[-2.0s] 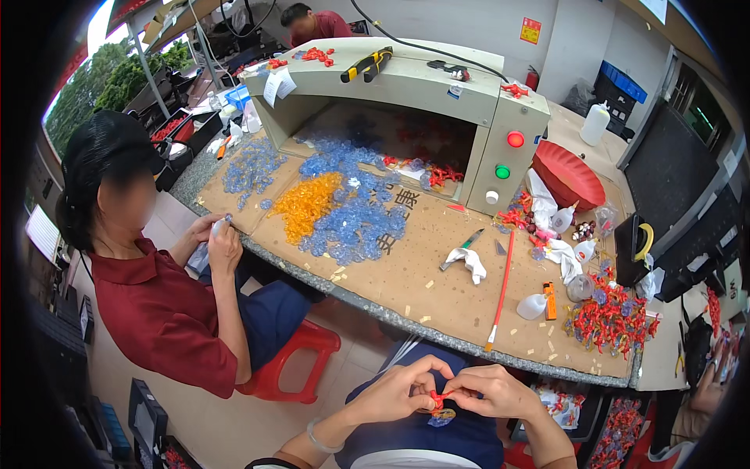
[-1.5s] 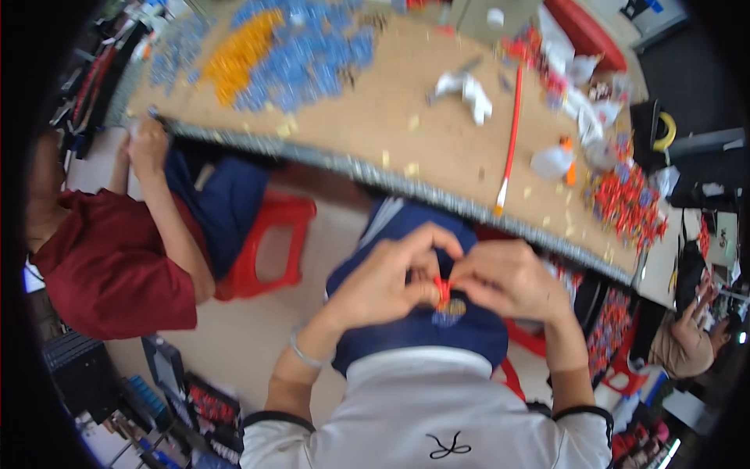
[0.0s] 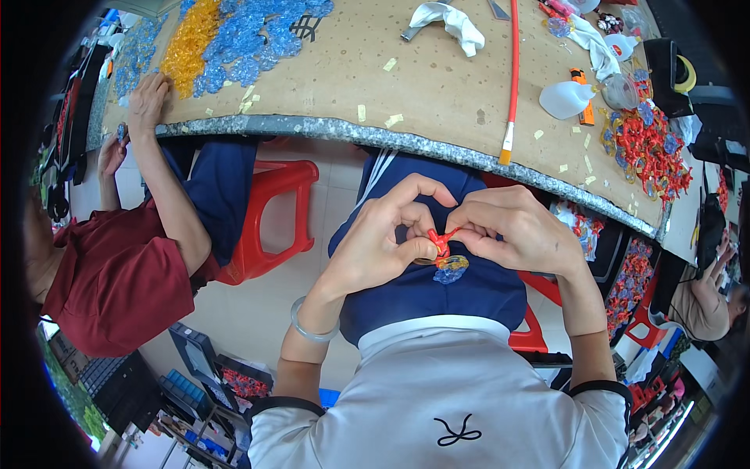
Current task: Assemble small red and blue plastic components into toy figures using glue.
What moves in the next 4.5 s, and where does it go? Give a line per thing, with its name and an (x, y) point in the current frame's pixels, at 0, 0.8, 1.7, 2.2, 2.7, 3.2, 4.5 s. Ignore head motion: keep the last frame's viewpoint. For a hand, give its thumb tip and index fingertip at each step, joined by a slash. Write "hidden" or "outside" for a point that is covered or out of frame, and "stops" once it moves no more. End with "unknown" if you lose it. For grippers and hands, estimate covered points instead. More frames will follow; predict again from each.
red toy figure with yellow and blue base: (443, 253) (440, 255) (444, 262) (446, 211) (451, 195) (442, 198) (442, 206)
left hand: (438, 254)/(443, 206) (438, 259)/(440, 208) (444, 261)/(449, 215) (440, 216)/(426, 177) (434, 198)/(422, 166) (427, 191)/(453, 184) (446, 211)/(438, 199)
right hand: (464, 240)/(461, 230) (459, 242)/(453, 233) (469, 247)/(463, 238) (463, 235)/(464, 191) (449, 231)/(465, 186) (435, 231)/(454, 189) (472, 203)/(471, 177)

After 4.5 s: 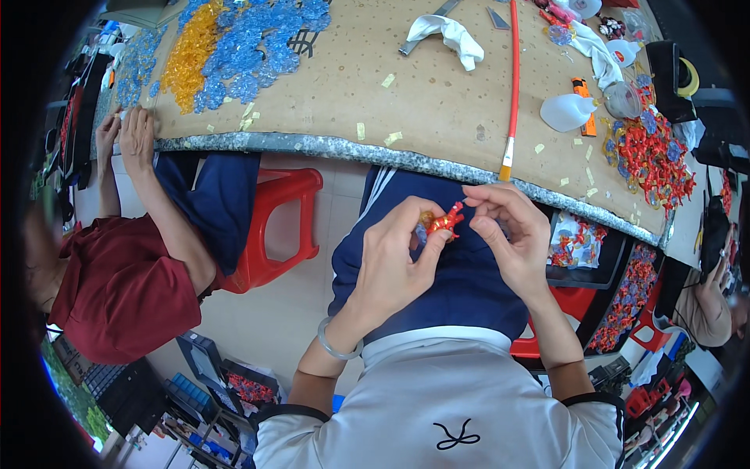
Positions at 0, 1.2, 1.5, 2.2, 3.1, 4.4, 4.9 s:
red toy figure with yellow and blue base: (442, 223) (456, 236) (440, 218) (436, 215) (434, 215) (456, 227) (460, 219)
left hand: (446, 228)/(438, 216) (458, 237)/(450, 231) (443, 225)/(442, 211) (432, 218)/(450, 210) (426, 223)/(437, 202) (430, 224)/(443, 197) (453, 246)/(435, 195)
right hand: (471, 220)/(471, 194) (481, 213)/(466, 200) (479, 210)/(471, 191) (464, 213)/(462, 201) (464, 205)/(459, 194) (473, 205)/(460, 209) (480, 193)/(459, 187)

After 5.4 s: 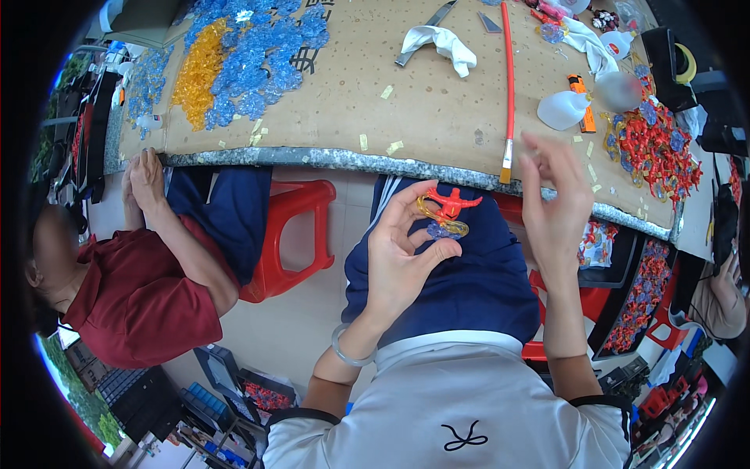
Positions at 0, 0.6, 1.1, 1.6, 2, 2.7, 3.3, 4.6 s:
red toy figure with yellow and blue base: (448, 211) (427, 210) (427, 210) (428, 203) (441, 205) (440, 205) (434, 212) hidden
long red-handled paintbrush: (511, 91) (561, 144) (577, 211) (521, 97) (506, 73) stops
left hand: (469, 247)/(433, 183) (455, 243)/(422, 186) (455, 244)/(415, 192) (450, 241)/(419, 181) (464, 240)/(428, 179) (449, 226)/(407, 178) (441, 230)/(397, 180) (396, 220)/(373, 198)
right hand: (520, 162)/(525, 143) (535, 143)/(538, 130) (501, 209)/(512, 196) (514, 135)/(526, 90) (468, 196)/(465, 176) (470, 202)/(467, 187) (463, 219)/(461, 191) outside

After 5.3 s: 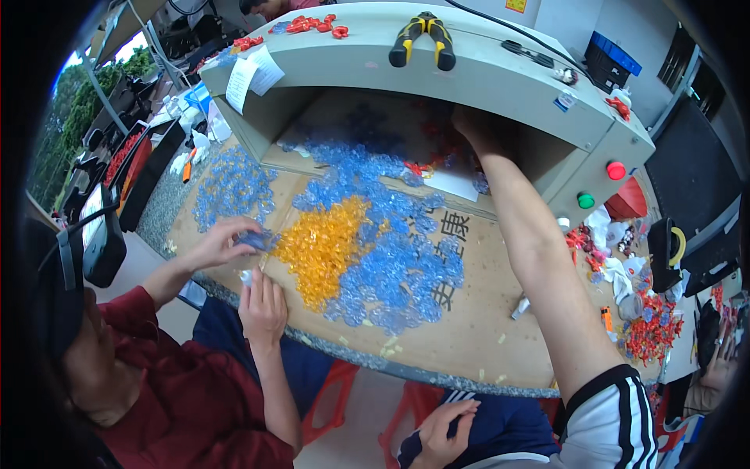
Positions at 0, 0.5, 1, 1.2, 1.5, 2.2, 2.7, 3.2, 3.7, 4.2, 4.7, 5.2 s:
red toy figure with yellow and blue base: hidden hidden hidden (473, 301) (509, 423) (519, 423) (525, 426) (527, 430) (519, 422) (513, 417) (518, 416) (521, 418)
translucent glue bottle with yellow nozzle: (592, 335) (592, 335) (592, 335) (592, 335) (592, 335) (592, 335) (592, 335) (592, 335) (592, 335) (589, 368) (564, 423) (565, 427)
left hand: (466, 411)/(463, 401) (469, 417)/(470, 411) (459, 416)/(449, 405) (444, 422)/(429, 385) (506, 429)/(506, 418) (514, 425)/(519, 416) (525, 431)/(513, 409) (527, 434)/(521, 417) (521, 424)/(516, 407) (517, 420)/(514, 402) (522, 421)/(519, 401) (528, 423)/(526, 403)
right hand: (451, 97)/(451, 83) (462, 98)/(466, 87) (466, 136)/(466, 138) (482, 315)/(485, 310) (518, 427)/(524, 419) (537, 413)/(532, 411) (539, 419)/(541, 414) (536, 409)/(535, 406) (582, 368)/(601, 352) (578, 374)/(589, 352) (551, 433)/(568, 411) (552, 433)/(569, 413)

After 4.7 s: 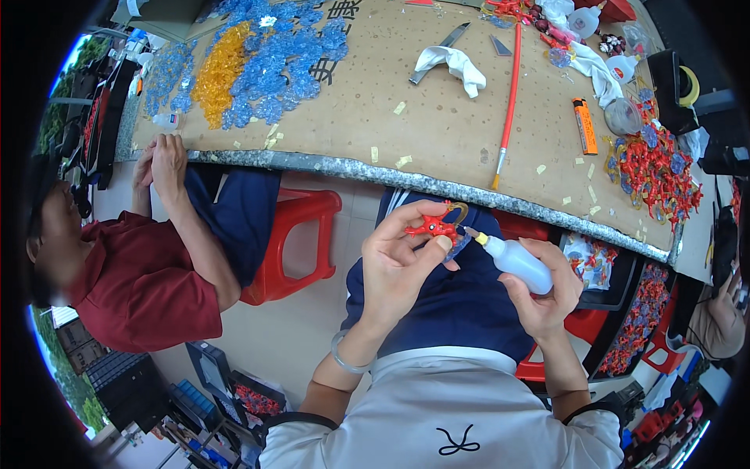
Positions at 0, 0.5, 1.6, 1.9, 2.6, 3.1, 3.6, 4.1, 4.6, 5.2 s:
red toy figure with yellow and blue base: (438, 229) (447, 235) (446, 236) (447, 236) (448, 236) (445, 237) (457, 221) (483, 196) (470, 200) (485, 229)
translucent glue bottle with yellow nozzle: (518, 264) (517, 269) (513, 273) (513, 273) (514, 276) (513, 277) (534, 267) (584, 255) (567, 146) (564, 147)
left hand: (446, 238)/(439, 203) (457, 245)/(455, 211) (457, 247)/(454, 212) (457, 248)/(455, 214) (457, 248)/(456, 215) (456, 249)/(455, 215) (467, 231)/(464, 192) (485, 209)/(477, 163) (473, 213)/(437, 167) (472, 220)/(468, 216)
right hand: (499, 276)/(527, 245) (500, 276)/(524, 245) (495, 279)/(520, 248) (494, 280)/(519, 248) (495, 283)/(520, 250) (494, 283)/(521, 250) (512, 270)/(544, 236) (563, 264)/(595, 221) (562, 159)/(585, 134) (496, 242)/(512, 223)

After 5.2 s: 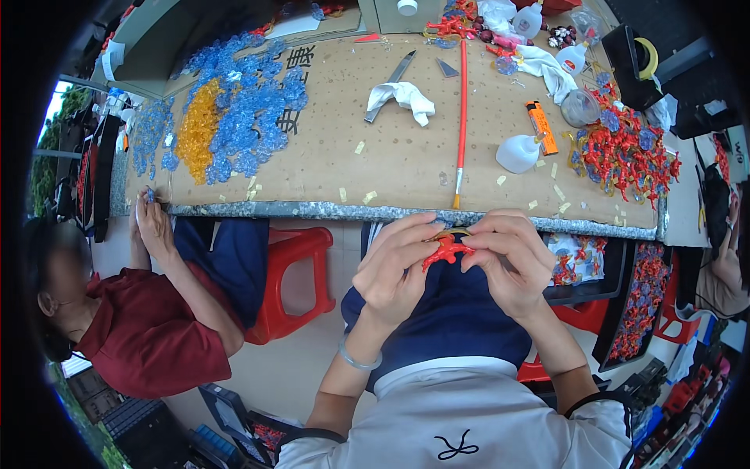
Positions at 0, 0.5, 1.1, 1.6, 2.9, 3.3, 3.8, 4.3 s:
red toy figure with yellow and blue base: (448, 249) (445, 249) (383, 227) (368, 224) (393, 242) (389, 243) (392, 236) (389, 253)
crumpled white tissue: (403, 98) (403, 98) (403, 98) (416, 196) (415, 113) stops
left hand: (436, 242)/(429, 240) (443, 247)/(437, 238) (385, 234)/(377, 220) (370, 232)/(366, 220) (393, 243)/(385, 236) (391, 241)/(382, 234) (388, 236)/(383, 226) (387, 250)/(384, 245)
right hand: (460, 258)/(471, 238) (463, 257)/(475, 241) (422, 116)/(408, 92) (429, 188)/(424, 170) (416, 249)/(414, 234) (414, 248)/(411, 234) unknown

